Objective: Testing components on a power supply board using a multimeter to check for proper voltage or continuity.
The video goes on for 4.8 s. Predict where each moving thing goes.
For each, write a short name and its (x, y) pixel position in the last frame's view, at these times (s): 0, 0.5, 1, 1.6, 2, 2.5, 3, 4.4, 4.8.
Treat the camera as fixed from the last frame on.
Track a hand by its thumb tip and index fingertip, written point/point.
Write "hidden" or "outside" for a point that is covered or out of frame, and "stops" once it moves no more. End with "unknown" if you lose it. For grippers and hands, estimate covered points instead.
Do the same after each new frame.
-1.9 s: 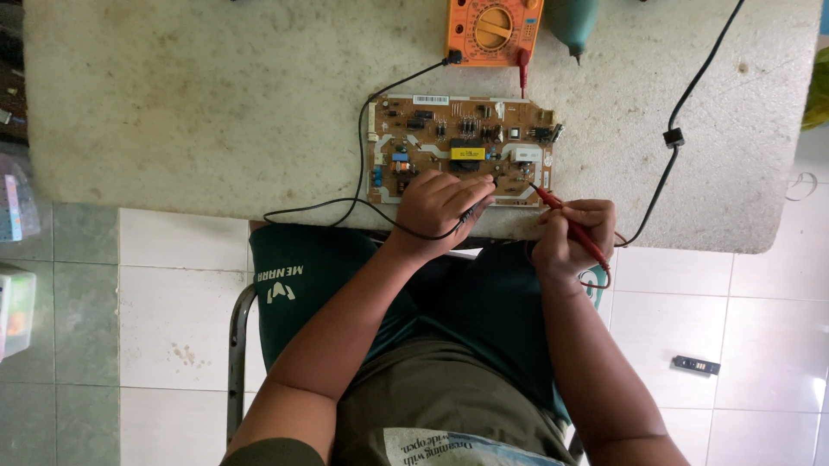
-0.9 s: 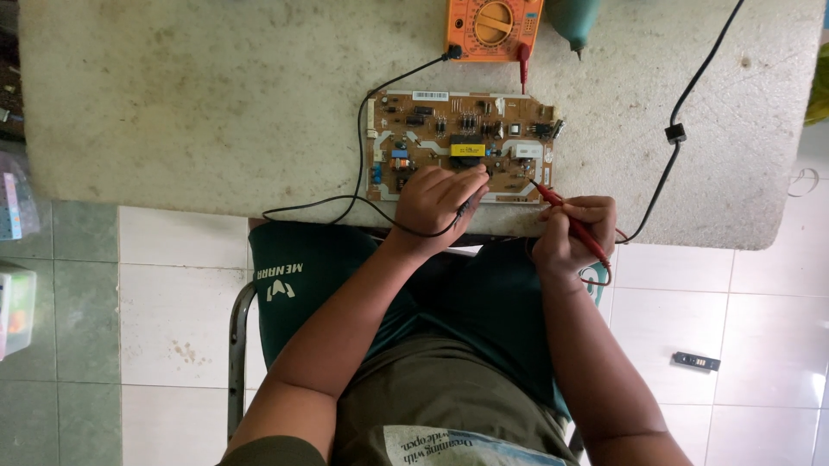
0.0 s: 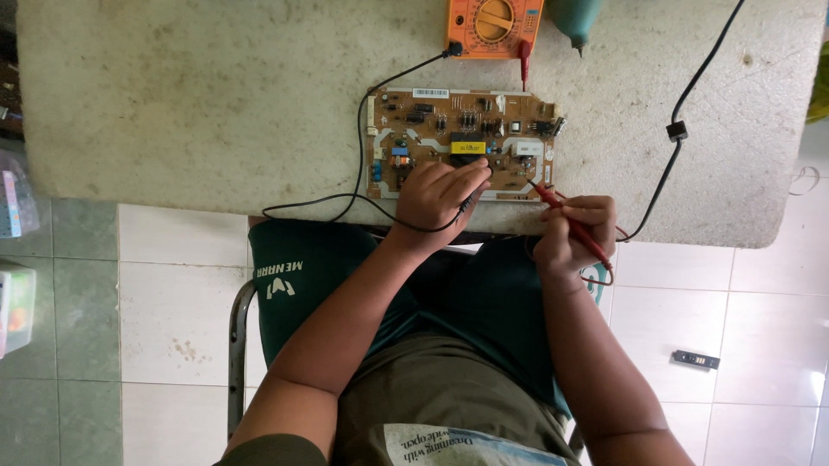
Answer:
red multimeter probe: (573, 223) (558, 217) (557, 217) (556, 218) (555, 216) (555, 216) (555, 214) stops
right hand: (561, 209)/(564, 217) (543, 204)/(545, 204) (540, 203)/(545, 204) (540, 203)/(541, 205) (539, 201)/(544, 203) (541, 199)/(546, 203) (540, 199)/(545, 201) (535, 194)/(540, 197) (535, 193)/(542, 194)

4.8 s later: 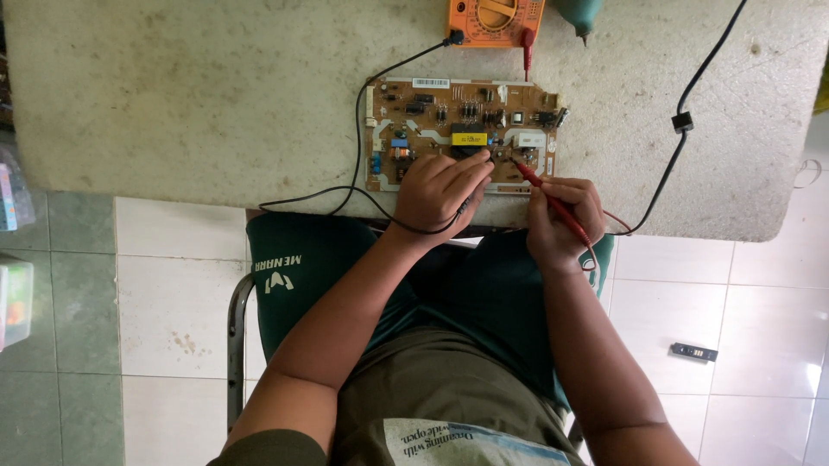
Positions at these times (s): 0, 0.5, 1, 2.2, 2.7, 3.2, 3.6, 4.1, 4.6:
black multimeter probe: (473, 192) (471, 193) (472, 193) (472, 193) (472, 193) (472, 193) (471, 194) (425, 148) (390, 130)
left hand: (489, 175)/(493, 164) (488, 178)/(490, 166) (488, 176)/(490, 166) (489, 175)/(490, 166) (489, 177)/(490, 166) (489, 175)/(489, 166) (489, 176)/(490, 165) (442, 151)/(446, 132) (401, 120)/(409, 119)
right hand: (537, 186)/(544, 187) (537, 185)/(543, 187) (539, 185)/(544, 185) (558, 193)/(557, 194) (556, 197)/(550, 197) stops

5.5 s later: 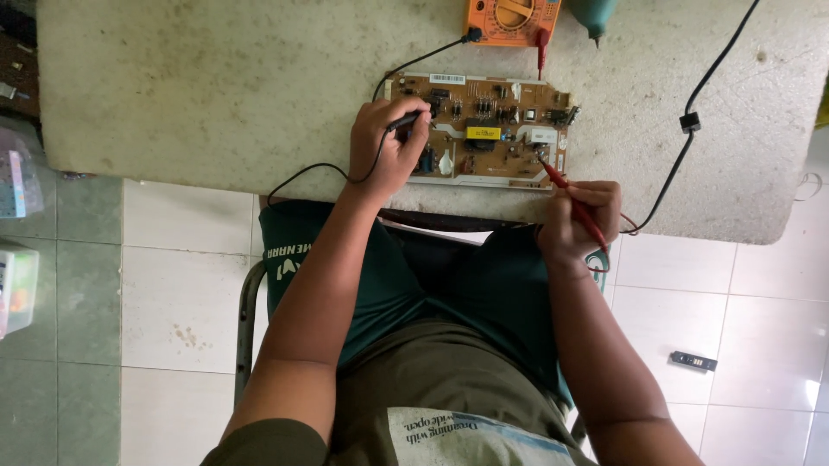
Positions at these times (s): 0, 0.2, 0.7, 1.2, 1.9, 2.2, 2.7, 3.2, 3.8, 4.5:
red multimeter probe: (575, 205) (577, 209) (561, 210) (556, 208) (558, 208) (558, 208) (555, 207) (566, 209) (533, 201) (539, 198)
right hand: (568, 192)/(568, 192) (566, 193)/(569, 197) (548, 195)/(552, 200) (540, 193)/(546, 195) (543, 193)/(549, 195) (543, 192)/(547, 193) (542, 193)/(545, 194) (553, 196)/(552, 198) (520, 197)/(529, 197) (525, 192)/(531, 189)

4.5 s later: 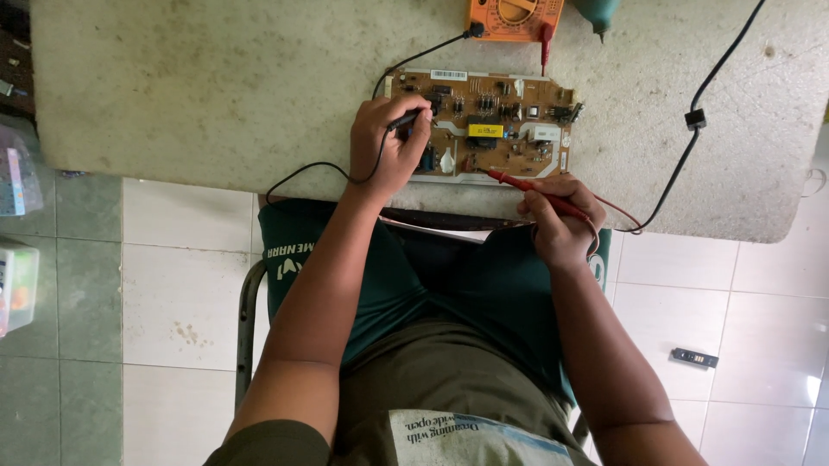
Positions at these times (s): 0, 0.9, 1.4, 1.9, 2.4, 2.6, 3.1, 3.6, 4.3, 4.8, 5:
black multimeter probe: (408, 118) (428, 144) (434, 141) (435, 141) (431, 140) (428, 139) (417, 125) (409, 126) (397, 124) (407, 124) (406, 123)
left hand: (428, 106)/(434, 108) (449, 145)/(450, 145) (449, 143)/(454, 141) (454, 144)/(451, 143) (450, 140)/(445, 147) (446, 136)/(444, 144) (433, 114)/(435, 123) (423, 114)/(425, 127) (411, 111)/(415, 122) (420, 115)/(421, 123) (420, 113)/(420, 124)

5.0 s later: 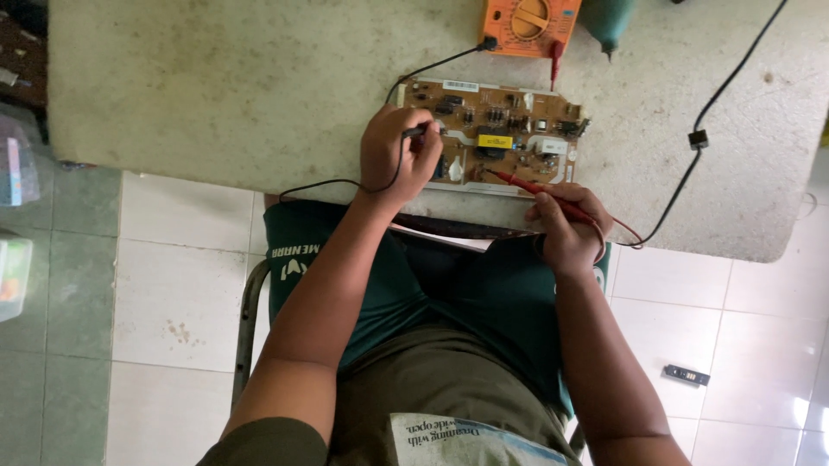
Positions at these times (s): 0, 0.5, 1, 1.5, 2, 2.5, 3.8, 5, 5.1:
black multimeter probe: (420, 131) (414, 131) (407, 130) (418, 139) (425, 145) stops
red multimeter probe: (547, 194) (545, 195) (546, 195) (546, 194) (560, 206) (559, 207) (503, 195) stops
left hand: (434, 121)/(433, 132) (428, 121)/(430, 129) (419, 118)/(421, 132) (437, 128)/(437, 138) (443, 139)/(439, 148) (443, 138)/(442, 145) stops
right hand: (540, 195)/(546, 190) (541, 194)/(547, 188) (540, 194)/(546, 189) (542, 195)/(548, 190) (558, 199)/(564, 205) (556, 199)/(561, 203) (495, 182)/(497, 193) stops

